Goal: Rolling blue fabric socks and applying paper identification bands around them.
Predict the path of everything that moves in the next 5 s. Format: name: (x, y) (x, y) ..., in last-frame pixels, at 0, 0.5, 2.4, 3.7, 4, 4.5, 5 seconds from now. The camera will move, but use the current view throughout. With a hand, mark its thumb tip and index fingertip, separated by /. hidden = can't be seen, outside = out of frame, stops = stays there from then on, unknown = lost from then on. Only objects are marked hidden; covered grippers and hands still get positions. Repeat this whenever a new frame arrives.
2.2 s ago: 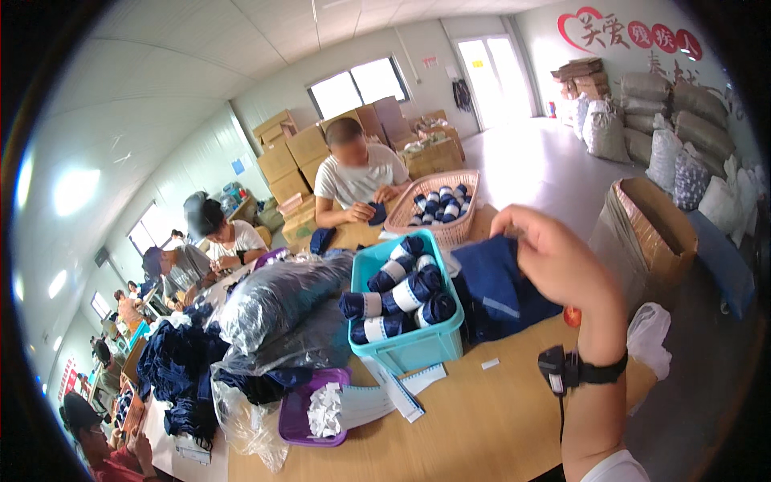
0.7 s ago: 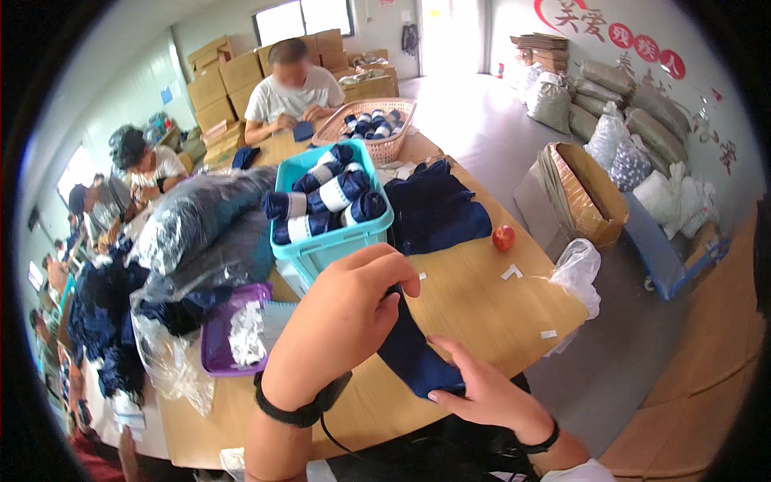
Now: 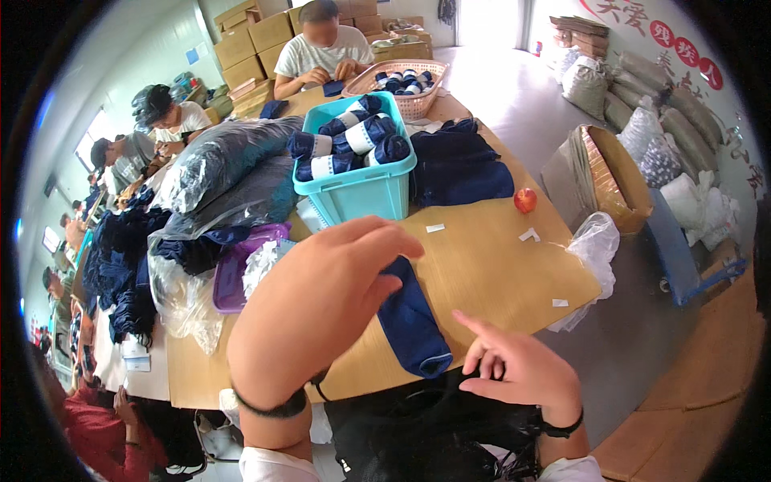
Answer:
navy blue sock: (411, 318) (403, 310) (423, 343) stops
navy blue sock: hidden hidden hidden (458, 191) (504, 236) (518, 275) (489, 233)
navy blue sock: hidden hidden hidden hidden (514, 246) (523, 287) (502, 294)
left hand: (388, 282)/(407, 255) (411, 350)/(412, 317) (480, 253)/(485, 219) (470, 173)/(464, 173) (497, 222)/(490, 223) (508, 259)/(502, 245) (490, 192)/(479, 191)
right hand: (468, 389)/(461, 314) (437, 365)/(431, 348) (460, 370)/(456, 365) (477, 356)/(472, 353) (482, 352)/(476, 350) (484, 349)/(478, 347) (492, 365)/(487, 360)

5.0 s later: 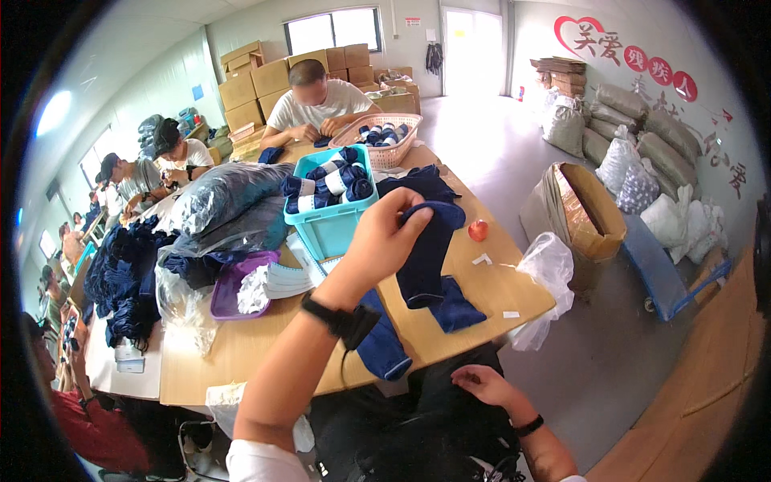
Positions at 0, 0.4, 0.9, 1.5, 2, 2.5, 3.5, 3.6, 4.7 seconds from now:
navy blue sock: (379, 342) (379, 342) (379, 342) (379, 342) (379, 342) (379, 342) (379, 342) (379, 342) (364, 330)
navy blue sock: (426, 251) (385, 324) (372, 330) (363, 320) (368, 326) (373, 313) (364, 331) (366, 331) (363, 323)
small red fruit: (478, 230) (475, 225) (458, 159) (309, 140) (314, 149) stops
left hand: (423, 218)/(417, 218) (363, 309)/(362, 308) (364, 312)/(367, 311) (360, 307)/(359, 304) (363, 310)/(360, 306) (354, 299)/(348, 288) (348, 302)/(351, 296) (348, 302)/(351, 295) (388, 391)/(381, 368)
right hand: (458, 381)/(453, 378) (467, 235)/(469, 219) (442, 163)/(443, 155) (308, 135)/(317, 112) (350, 235)/(338, 190) (386, 354)/(378, 300) (382, 368)/(370, 368) (382, 369)/(370, 369) (404, 376)/(392, 358)

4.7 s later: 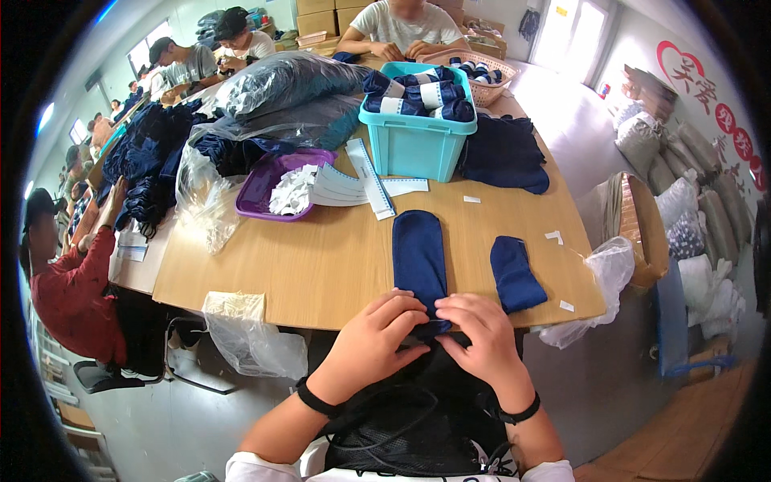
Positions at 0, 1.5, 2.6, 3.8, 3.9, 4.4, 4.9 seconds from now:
navy blue sock: (420, 271) (420, 271) (422, 255) (443, 247) (444, 249) (422, 249) (434, 250)
navy blue sock: (420, 263) (420, 264) (423, 248) (439, 237) (438, 238) (422, 244) hidden
left hand: (421, 348)/(426, 320) (413, 304)/(413, 300) (425, 287)/(427, 276) (441, 261)/(438, 256) (438, 257)/(434, 251) (423, 267)/(424, 260) (422, 245)/(418, 244)
right hand: (443, 336)/(441, 313) (428, 316)/(436, 306) (436, 269)/(442, 272) (454, 265)/(451, 247) (453, 263)/(449, 246) (434, 256)/(435, 247) (432, 250)/(436, 238)

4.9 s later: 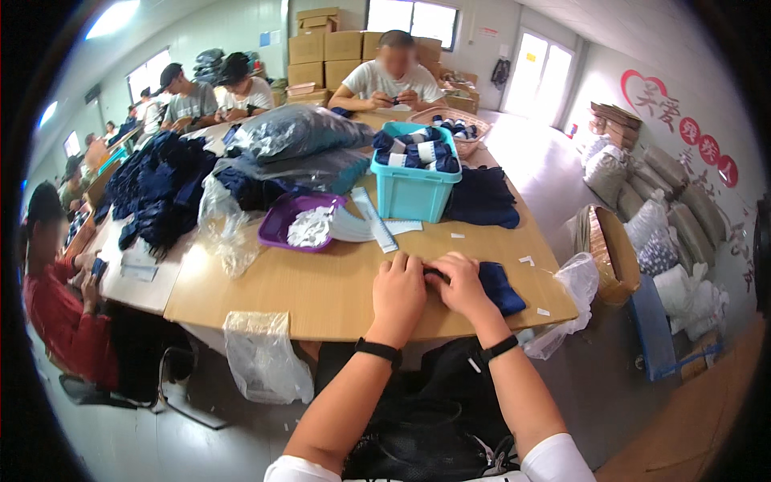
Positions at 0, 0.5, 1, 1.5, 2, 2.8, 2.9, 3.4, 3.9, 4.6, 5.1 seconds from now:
navy blue sock: (431, 274) (425, 270) (428, 276) (423, 295) (420, 323) (437, 317) (438, 317) (427, 322) (427, 319) (428, 310) (433, 309)
left hand: (421, 270)/(417, 270) (414, 265)/(409, 268) (421, 288)/(413, 271) (420, 310)/(416, 288) (423, 339)/(407, 292) (440, 339)/(412, 293) (444, 340)/(418, 298) (424, 340)/(422, 313) (425, 336)/(426, 303) (412, 325)/(394, 261) (229, 209)/(232, 195)
right hand: (428, 275)/(431, 265) (422, 266)/(425, 261) (427, 267)/(435, 255) (427, 311)/(432, 287) (425, 330)/(445, 320) (428, 317)/(443, 310) (434, 322)/(459, 311) (428, 333)/(430, 304) (426, 345)/(427, 299) (431, 322)/(425, 294) (435, 317)/(432, 296)

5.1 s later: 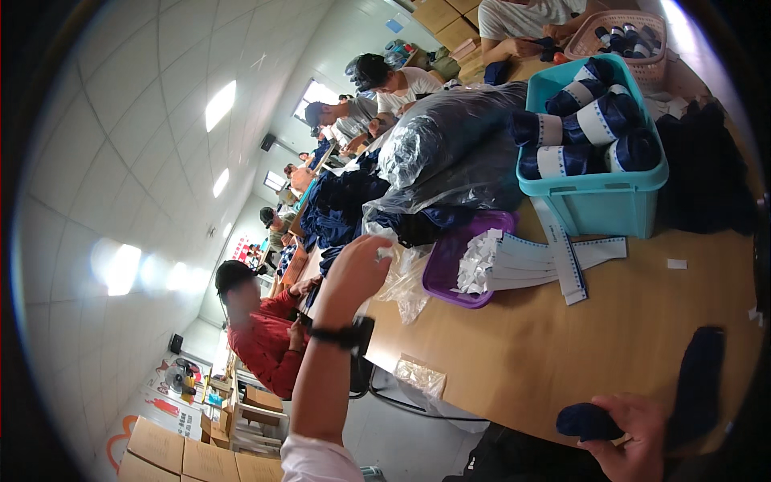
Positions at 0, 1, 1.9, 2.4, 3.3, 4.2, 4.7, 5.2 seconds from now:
navy blue sock: (588, 422) (594, 421) (633, 393) (649, 372) (619, 387) (599, 425) (606, 423) (556, 449)
stack of navy eye masks: hidden (414, 233) (487, 306) (568, 311) (650, 325) stops
navy eye mask: hidden hidden hidden (563, 309) (659, 309) (506, 396) (543, 361) (563, 372)
left hand: (384, 261)/(385, 242) (400, 242)/(402, 222) (443, 300)/(439, 278) (528, 286)/(519, 272) (570, 230)/(541, 212) (491, 349)/(490, 348) (523, 396)/(529, 378) (538, 429)/(550, 403)
right hand: (585, 433)/(596, 401) (589, 434)/(602, 400) (611, 418)/(622, 383) (631, 396)/(645, 351) (602, 413)/(619, 369) (585, 445)/(602, 401) (588, 445)/(608, 402) (552, 469)/(557, 431)

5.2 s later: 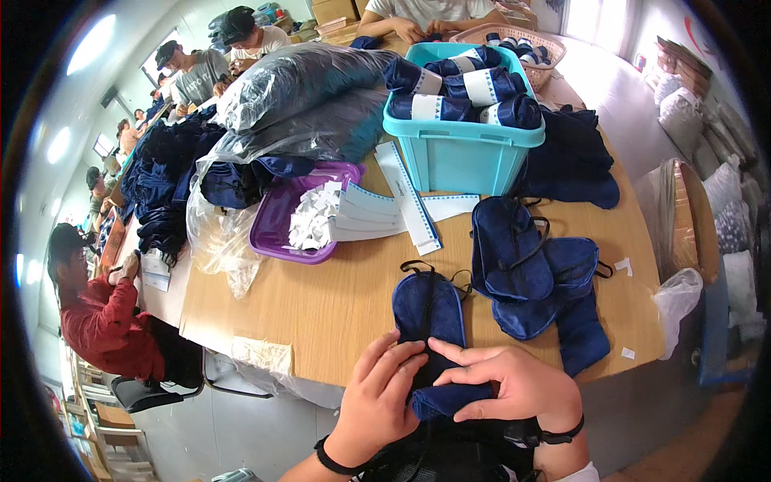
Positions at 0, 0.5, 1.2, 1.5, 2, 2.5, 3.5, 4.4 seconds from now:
navy blue sock: (452, 400) (451, 404) (445, 408) (448, 407) (455, 414) (440, 365) (458, 381) (446, 385)
navy eye mask: (429, 323) (424, 339) (413, 348) (410, 342) (412, 336) (412, 333) (425, 353) (431, 347)
left hand: (417, 388)/(423, 358) (398, 300)/(392, 257) (380, 322)/(384, 299) (366, 315)/(365, 305) (405, 382)/(414, 339) (412, 398)/(419, 349) (407, 390)/(412, 372) (406, 395)/(408, 382)
right hand: (459, 420)/(443, 383) (460, 421)/(441, 393) (456, 423)/(436, 395) (455, 423)/(436, 397) (465, 428)/(447, 399) (441, 396)/(435, 348) (458, 403)/(450, 365) (453, 402)/(440, 369)

